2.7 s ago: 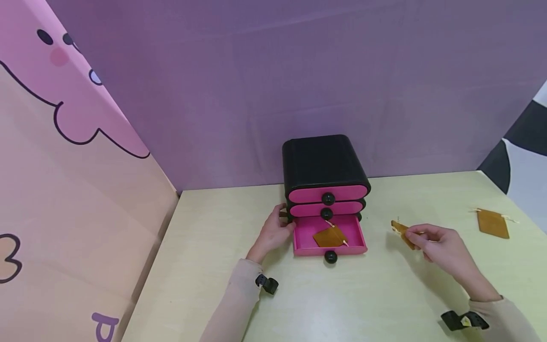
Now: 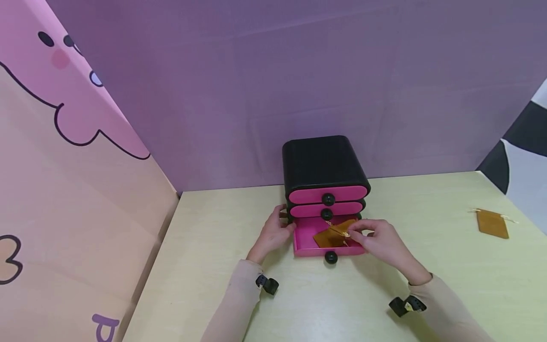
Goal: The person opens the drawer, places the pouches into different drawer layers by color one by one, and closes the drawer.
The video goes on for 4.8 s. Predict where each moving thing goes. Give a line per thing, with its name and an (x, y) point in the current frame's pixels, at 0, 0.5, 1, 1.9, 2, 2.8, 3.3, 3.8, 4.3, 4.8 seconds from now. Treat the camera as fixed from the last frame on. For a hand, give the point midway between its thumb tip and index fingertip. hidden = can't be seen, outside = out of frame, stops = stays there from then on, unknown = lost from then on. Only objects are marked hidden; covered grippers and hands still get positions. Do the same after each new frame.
mustard yellow drawstring pouch: (342, 230) (337, 229) (327, 232) stops
right hand: (356, 230) (351, 229) (355, 229) (375, 228) (377, 228) (398, 231) (407, 230) (415, 228) (425, 226) (437, 225)

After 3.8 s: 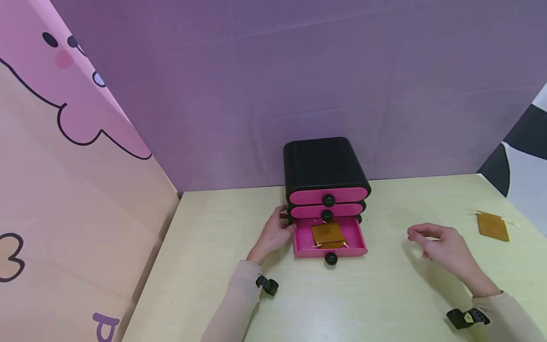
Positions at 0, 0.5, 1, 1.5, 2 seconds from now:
right hand: (415, 230) (425, 228) (437, 227) (442, 227) (460, 229)

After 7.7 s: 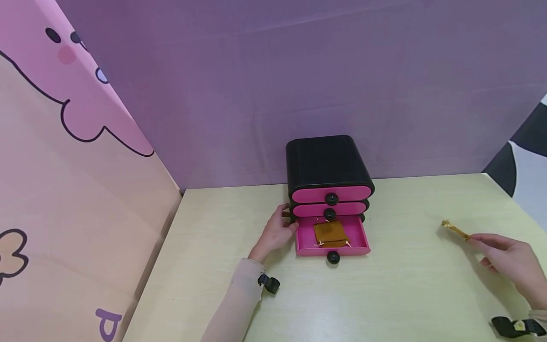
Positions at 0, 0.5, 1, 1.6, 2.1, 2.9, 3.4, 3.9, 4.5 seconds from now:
mustard yellow drawstring pouch: (456, 230) (450, 232) (439, 233) (426, 234) (412, 233) (382, 226) (366, 227) (350, 227) (340, 228)
right hand: (473, 236) (465, 238) (456, 238) (442, 241) (428, 241) (401, 233) (383, 232) (367, 231) (359, 231)

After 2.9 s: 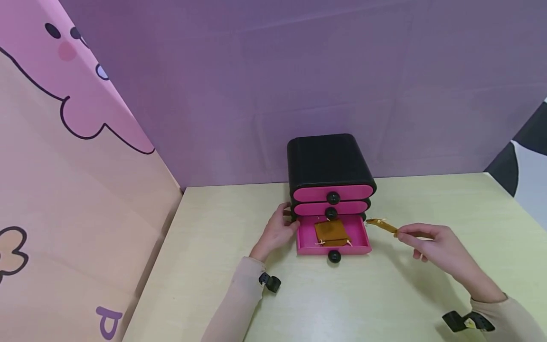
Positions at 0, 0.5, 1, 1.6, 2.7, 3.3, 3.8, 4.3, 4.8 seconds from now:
mustard yellow drawstring pouch: (383, 225) (367, 226) (352, 226) (341, 227) (332, 230) stops
right hand: (403, 232) (385, 231) (368, 230) (360, 230) (355, 230) (360, 227) (348, 241) (340, 255) (338, 259)

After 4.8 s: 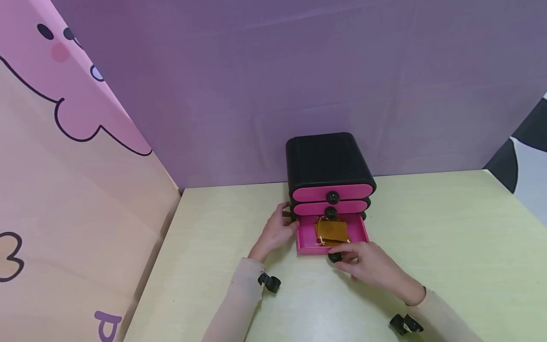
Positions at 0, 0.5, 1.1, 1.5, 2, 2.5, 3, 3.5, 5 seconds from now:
pink drawer with black knob: (332, 239) (333, 239) (332, 239) (333, 237) (332, 235) (332, 234) (331, 232) (331, 231) (330, 226)
right hand: (339, 259) (339, 257) (339, 254) (339, 250) (339, 246) (339, 242) (338, 238) (337, 236) (336, 229)

